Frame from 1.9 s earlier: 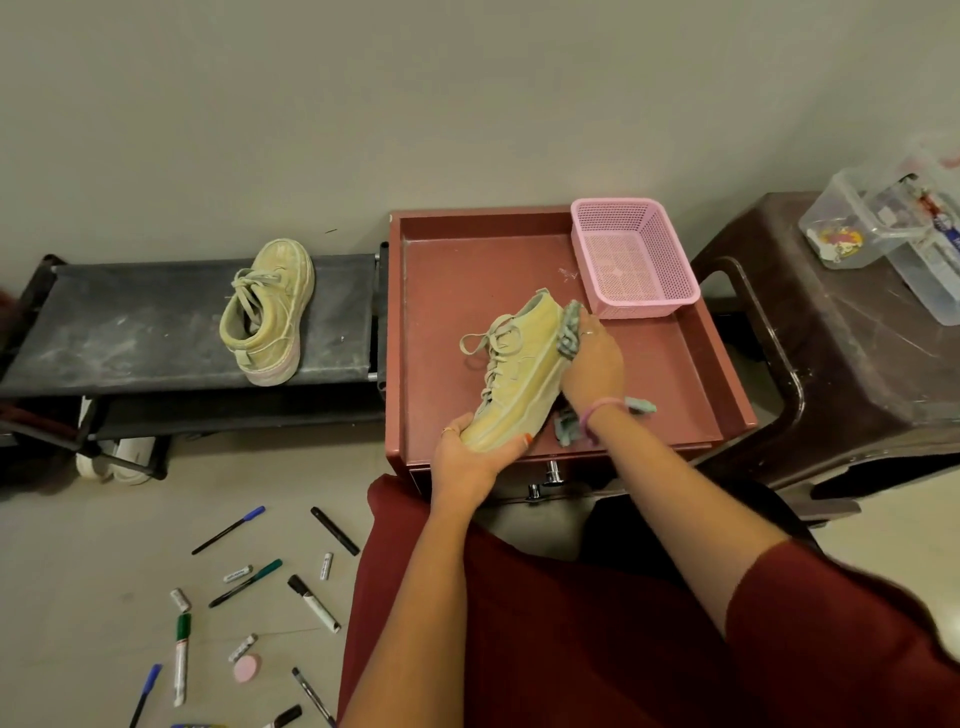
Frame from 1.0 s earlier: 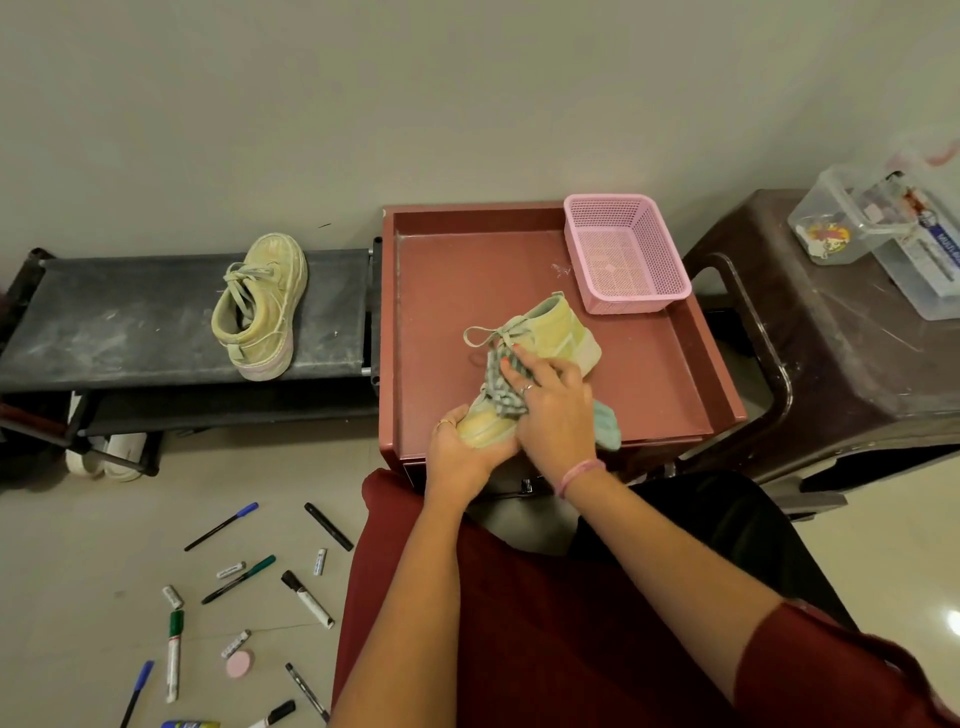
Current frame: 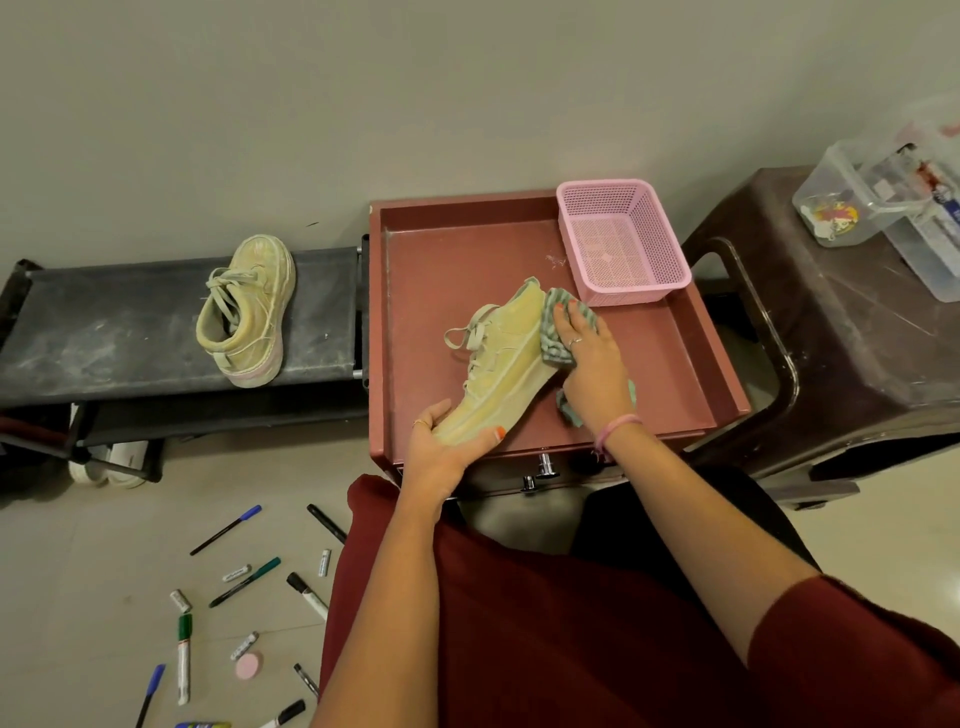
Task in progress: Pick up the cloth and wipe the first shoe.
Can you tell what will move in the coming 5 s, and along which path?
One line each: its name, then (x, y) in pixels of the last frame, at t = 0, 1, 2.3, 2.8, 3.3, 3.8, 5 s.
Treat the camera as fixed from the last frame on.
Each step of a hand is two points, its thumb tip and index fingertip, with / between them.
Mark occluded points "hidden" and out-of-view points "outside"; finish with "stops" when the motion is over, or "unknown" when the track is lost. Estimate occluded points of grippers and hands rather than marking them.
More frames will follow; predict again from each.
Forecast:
pale yellow sneaker: (504, 366) (492, 382) (526, 379) (528, 431) (502, 406) (520, 395) (442, 394)
green striped cloth: (573, 348) (584, 377) (574, 403) (585, 428) (564, 409) (563, 398) (512, 427)
left hand: (499, 436)/(453, 405) (571, 303)/(551, 302) (518, 313)/(519, 378) (546, 406)/(570, 417) (533, 388)/(556, 393) (519, 360)/(541, 362) (415, 360)/(448, 359)
right hand: (587, 366)/(562, 297) (604, 394)/(587, 335) (576, 444)/(557, 371) (577, 424)/(566, 348) (562, 430)/(562, 352) (592, 427)/(577, 352) (501, 459)/(481, 390)

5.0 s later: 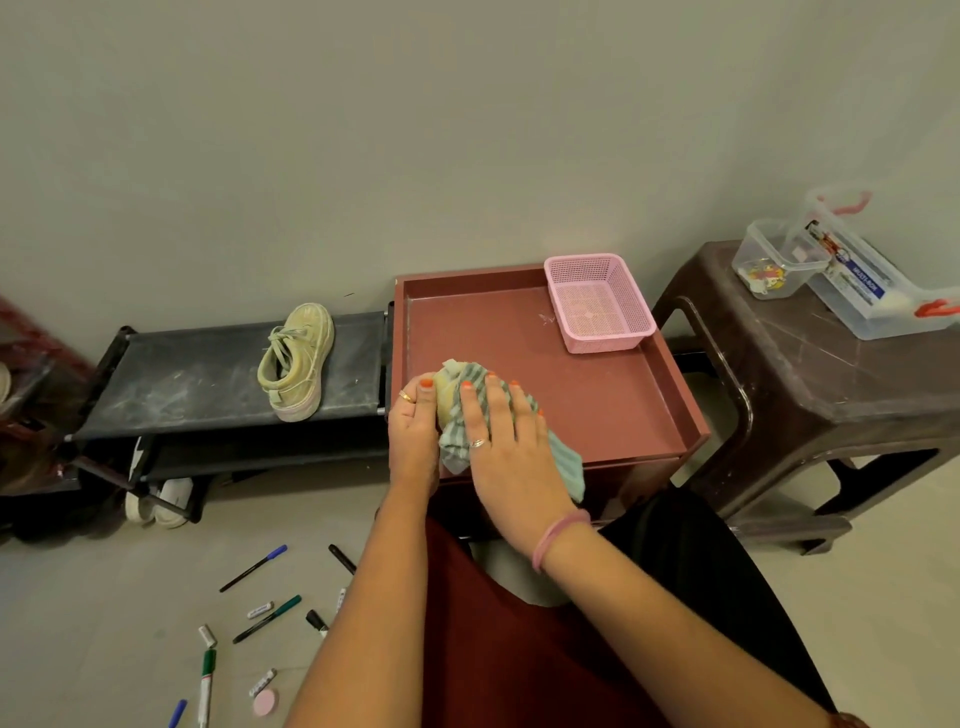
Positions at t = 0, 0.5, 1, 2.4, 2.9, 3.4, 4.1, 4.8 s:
pale yellow sneaker: (446, 405) (452, 443) (460, 440) (474, 432) (470, 436) (484, 415) (489, 418) (499, 415)
green striped cloth: (495, 423) (461, 430) (505, 435) (499, 436) (514, 408) (501, 438) (511, 416) (524, 448)
left hand: (426, 380)/(450, 378) (401, 404)/(435, 402) (443, 386)/(443, 415) (412, 417)/(424, 442) (406, 433)/(423, 458) (470, 425)/(468, 450) (480, 430)/(478, 443) (490, 431)/(486, 444)
right hand: (486, 444)/(474, 398) (473, 452)/(448, 387) (504, 447)/(468, 424) (515, 471)/(479, 400) (529, 451)/(523, 387) (500, 461)/(507, 410) (516, 426)/(514, 409) (541, 447)/(532, 419)

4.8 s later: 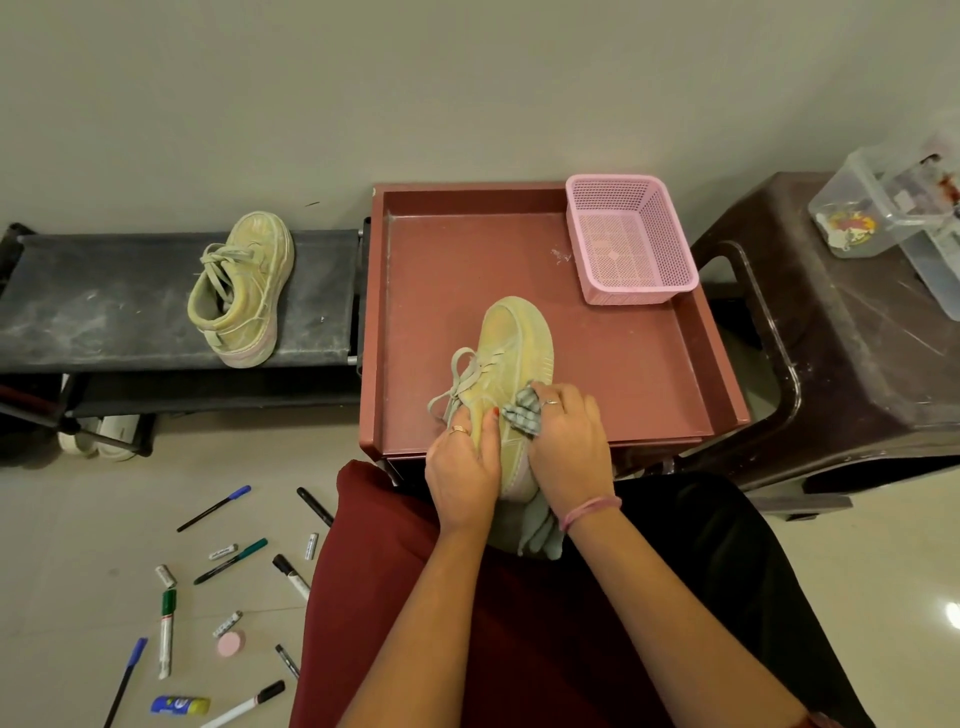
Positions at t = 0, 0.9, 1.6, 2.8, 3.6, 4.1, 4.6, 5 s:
pale yellow sneaker: (501, 387) (496, 394) (517, 400) (516, 384) (515, 386) (510, 389) (507, 375) (513, 388)
green striped cloth: (528, 428) (520, 346) (538, 336) (569, 373) (574, 361) (575, 356) (592, 364) (599, 325)
left hand: (488, 408)/(482, 420) (484, 408)/(476, 418) (518, 406)/(510, 418) (507, 434)/(457, 382) (505, 439)/(473, 398) (503, 438)/(471, 401) (490, 417)/(456, 391) (491, 433)/(465, 396)
right hand: (549, 428)/(541, 392) (523, 366)/(497, 326) (543, 339)/(525, 303) (553, 416)/(551, 348) (583, 390)/(563, 322) (575, 382)/(566, 317) (602, 360)/(600, 318) (604, 320)/(591, 290)

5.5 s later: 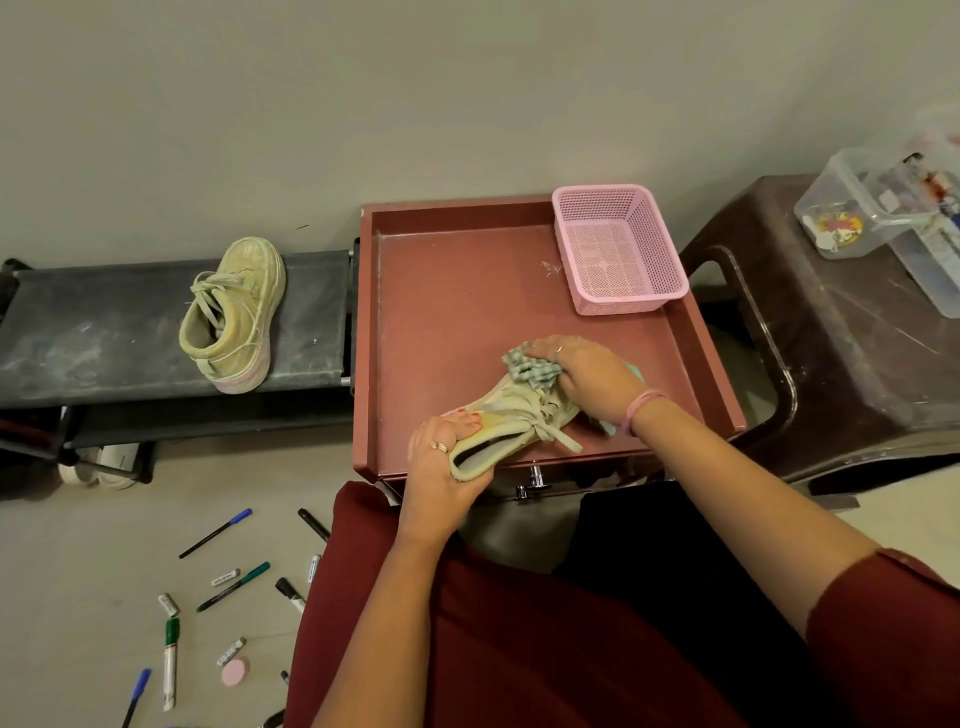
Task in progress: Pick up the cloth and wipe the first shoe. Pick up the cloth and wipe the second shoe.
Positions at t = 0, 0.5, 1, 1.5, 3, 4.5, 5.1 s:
pale yellow sneaker: (510, 420) (506, 430) (510, 419) (499, 416) (291, 301) (307, 307) (307, 307)
pale yellow sneaker: (234, 314) (234, 314) (234, 314) (234, 314) (234, 314) (234, 314) (198, 312)
green striped cloth: (547, 372) (556, 371) (564, 362) (586, 424) (530, 404) stops
left hand: (498, 460)/(485, 421) (510, 464)/(494, 432) (494, 460)/(477, 430) (486, 452)/(455, 428) (306, 325)/(264, 334) (246, 404)/(201, 339) (226, 388)/(171, 337)
right hand: (564, 374)/(519, 352) (563, 368)/(522, 351) (585, 388)/(546, 340) (584, 456)/(555, 391) (534, 388)/(529, 372) (533, 391)/(533, 375) (538, 391)/(537, 374)

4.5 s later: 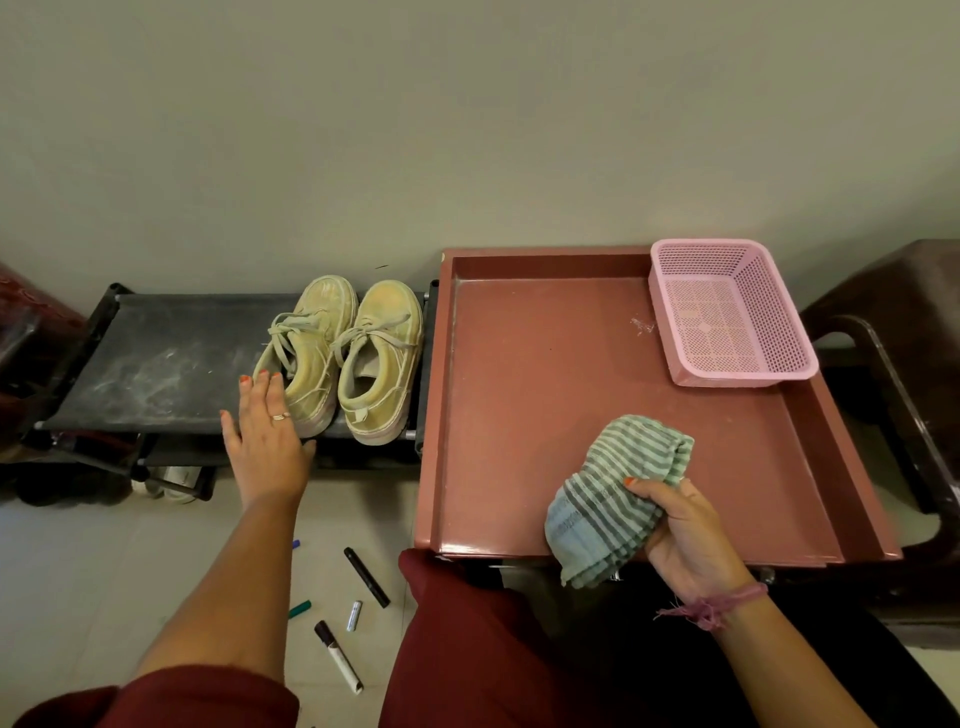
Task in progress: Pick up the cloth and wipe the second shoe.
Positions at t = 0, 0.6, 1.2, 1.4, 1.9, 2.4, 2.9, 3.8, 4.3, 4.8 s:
pale yellow sneaker: (307, 353) (272, 356) (373, 360) (519, 418) (630, 482) (606, 425) (613, 421) (642, 436) stops
green striped cloth: (617, 497) (622, 497) (674, 504) (690, 508) (763, 531) (745, 496) (684, 491) (678, 442) (685, 473) (696, 492)
left hand: (308, 450)/(272, 382) (291, 436)/(245, 382) (403, 480)/(357, 315) (543, 541)/(511, 384) (678, 598)/(664, 445) (687, 522)/(596, 356) (681, 478)/(623, 376) (734, 540)/(676, 388) (734, 498)/(670, 378) (680, 455)/(659, 373)
right hand: (626, 480)/(625, 459) (631, 481)/(630, 458) (671, 494)/(671, 463) (697, 505)/(693, 468) (757, 545)/(749, 495) (740, 506)/(726, 430) (683, 545)/(621, 445) (700, 457)/(644, 349) (735, 535)/(714, 412) (729, 572)/(694, 448)

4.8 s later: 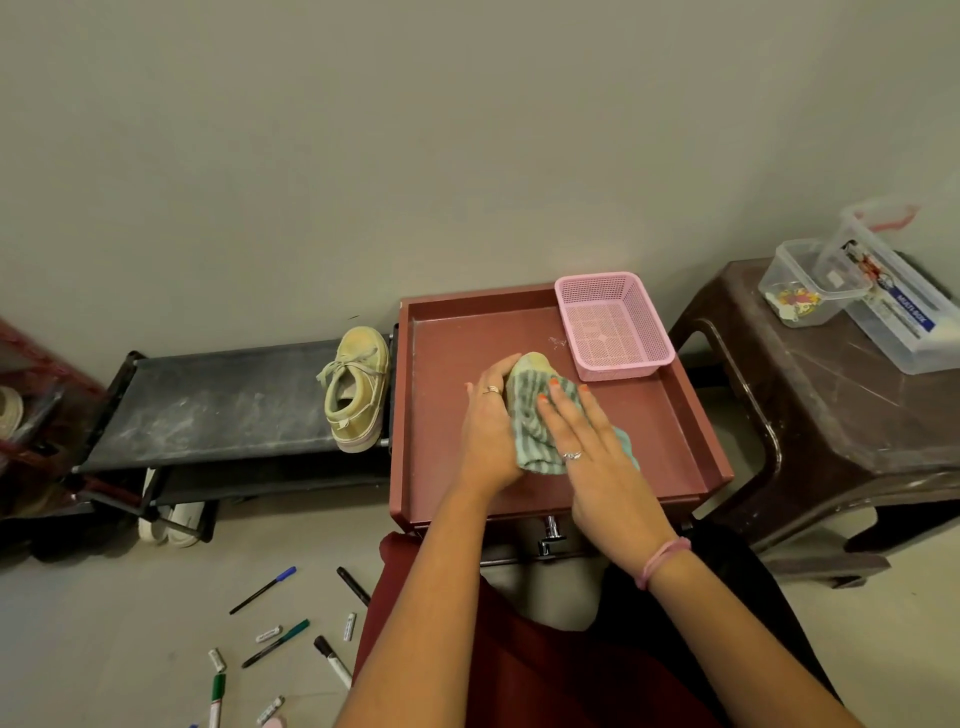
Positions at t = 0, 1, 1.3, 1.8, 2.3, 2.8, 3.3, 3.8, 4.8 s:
pale yellow sneaker: (531, 399) (505, 406) (495, 405) (481, 430) (477, 425) (466, 432) (483, 435) (501, 440) (497, 442)
green striped cloth: (552, 423) (538, 425) (508, 408) (502, 449) (510, 465) (523, 464) (485, 470) (507, 479) (483, 441)
left hand: (543, 404)/(524, 354) (546, 436)/(513, 375) (536, 453)/(487, 380) (512, 469)/(467, 401) (483, 428)/(463, 390) (503, 475)/(445, 392) (494, 493)/(447, 413) (518, 482)/(468, 430) (521, 504)/(460, 440)
right hand: (584, 475)/(541, 392) (538, 445)/(489, 379) (526, 420)/(487, 362) (534, 485)/(473, 418) (526, 503)/(478, 426) (537, 475)/(513, 410) (518, 497)/(461, 434) (505, 498)/(485, 430) (508, 458)/(485, 400)

